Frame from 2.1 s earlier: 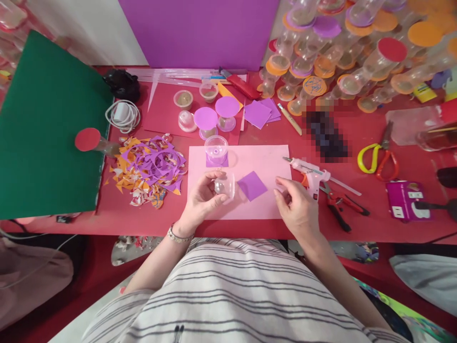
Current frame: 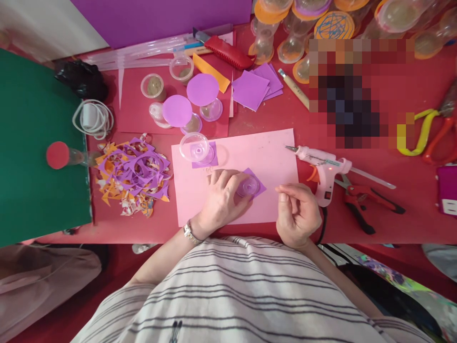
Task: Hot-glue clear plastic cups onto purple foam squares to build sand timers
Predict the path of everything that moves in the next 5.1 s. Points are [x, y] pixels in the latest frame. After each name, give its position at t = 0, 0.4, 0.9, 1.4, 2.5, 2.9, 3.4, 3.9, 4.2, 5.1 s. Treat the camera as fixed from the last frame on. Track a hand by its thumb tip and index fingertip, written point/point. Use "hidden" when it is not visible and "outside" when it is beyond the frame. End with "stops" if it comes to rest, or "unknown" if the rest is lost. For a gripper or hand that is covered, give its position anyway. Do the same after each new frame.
clear plastic cup: [248, 187] [249, 187] [249, 187] [247, 189] [239, 193] [234, 193] [233, 195] [234, 191] stops
purple foam square: [251, 185] [251, 185] [251, 185] [251, 185] [247, 186] [243, 187] [242, 188] [243, 185] stops
left hand: [249, 194]/[247, 176] [249, 193]/[248, 178] [249, 196]/[247, 176] [234, 196]/[236, 179] [236, 223]/[239, 224] stops
right hand: [282, 195]/[278, 190] [281, 195]/[276, 190] [280, 194]/[274, 191] [272, 199]/[264, 193] [240, 197]/[229, 185] [231, 199]/[226, 184] [234, 198]/[220, 191] [231, 195]/[225, 185] [230, 196]/[225, 179] [232, 193]/[224, 185]

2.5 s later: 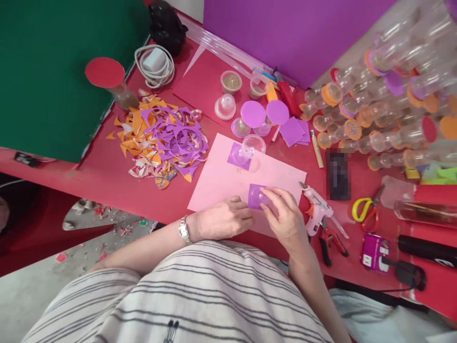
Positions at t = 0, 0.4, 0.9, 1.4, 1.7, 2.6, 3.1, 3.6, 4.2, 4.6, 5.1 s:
right hand: [263, 202]/[258, 189] [255, 201]/[255, 187] [258, 201]/[249, 191] [256, 198]/[254, 187] [256, 198]/[257, 182] [260, 196]/[254, 187] [257, 199]/[254, 186] [258, 198]/[250, 190] [255, 199]/[256, 185] [258, 198]/[250, 191] [255, 195]/[259, 185]

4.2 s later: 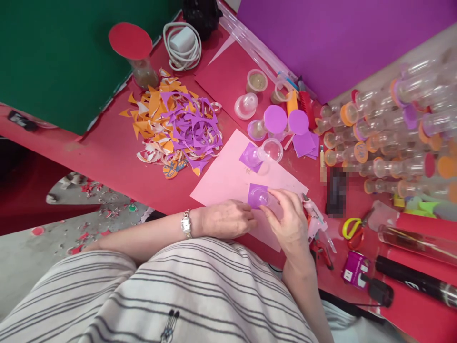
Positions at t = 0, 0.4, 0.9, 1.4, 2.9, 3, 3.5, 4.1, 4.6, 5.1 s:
right hand: [261, 203]/[263, 189] [263, 202]/[256, 194] [262, 198]/[266, 190] [266, 201]/[259, 192] stops

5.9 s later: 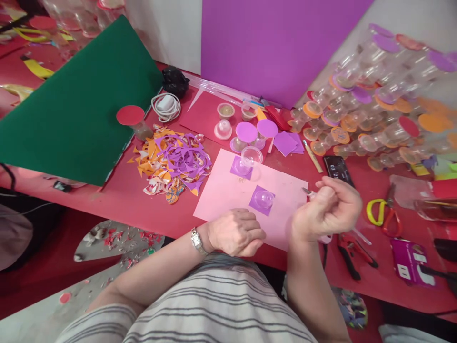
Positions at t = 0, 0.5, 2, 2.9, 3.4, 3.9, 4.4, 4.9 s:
left hand: [263, 243]/[259, 243] [261, 243]/[257, 243] [261, 236]/[262, 236] [260, 224]/[273, 229] [260, 223]/[273, 227] [263, 235]/[265, 238] [263, 240]/[257, 244] [261, 240]/[256, 243]
right hand: [326, 189]/[321, 183] [289, 188]/[286, 185] [295, 187]/[293, 174] [352, 200]/[349, 183] [355, 198]/[351, 183] [343, 192]/[338, 182] [267, 204]/[253, 197] [262, 201]/[258, 191]

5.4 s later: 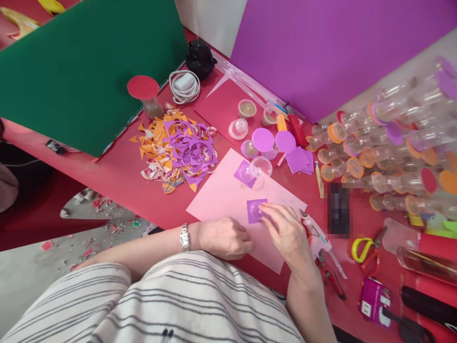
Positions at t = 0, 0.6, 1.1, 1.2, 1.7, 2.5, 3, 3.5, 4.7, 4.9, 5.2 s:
clear plastic cup: [263, 212] [261, 210] [261, 211] [261, 211] [259, 210] [262, 201] [259, 203] [259, 203] [264, 199] stops
purple foam square: [257, 211] [256, 209] [256, 209] [256, 209] [254, 209] [257, 201] stops
left hand: [248, 252]/[240, 253] [250, 253]/[243, 255] [248, 251]/[243, 252] [247, 249]/[243, 251] [243, 248]/[242, 250] [248, 238]/[242, 238] [247, 233]/[243, 234] [243, 234]/[238, 236] [247, 230]/[248, 230] stops
right hand: [265, 215]/[256, 208] [264, 215]/[258, 203] [262, 213]/[256, 207] [262, 214]/[255, 206] [261, 210]/[254, 207] [269, 200]/[267, 193] [257, 204]/[256, 194] [258, 205]/[259, 195] [260, 202]/[264, 191] [261, 201]/[262, 194] [261, 202]/[259, 195]

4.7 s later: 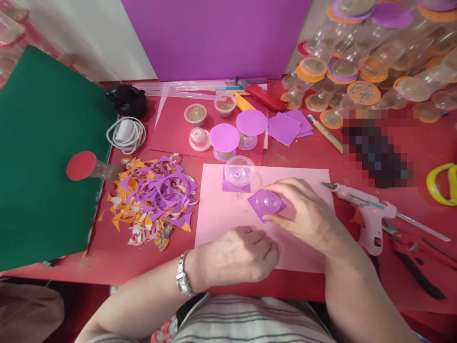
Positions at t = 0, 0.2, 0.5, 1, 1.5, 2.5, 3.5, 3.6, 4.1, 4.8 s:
left hand: [269, 250]/[271, 249] [268, 251]/[269, 250] [267, 250]/[268, 251] [270, 250]/[270, 248] [267, 250]/[267, 253] [267, 253]/[263, 259] [267, 251]/[266, 255] [267, 250]/[267, 254] [268, 249]/[268, 251] [269, 248]/[271, 249]
right hand: [267, 208]/[264, 194] [268, 206]/[263, 199] [268, 207]/[261, 201] [267, 208]/[260, 200] [264, 207]/[258, 197] [263, 208]/[264, 202] [259, 206]/[263, 202] [258, 207]/[262, 201] [272, 205]/[258, 198] [273, 207]/[262, 204]

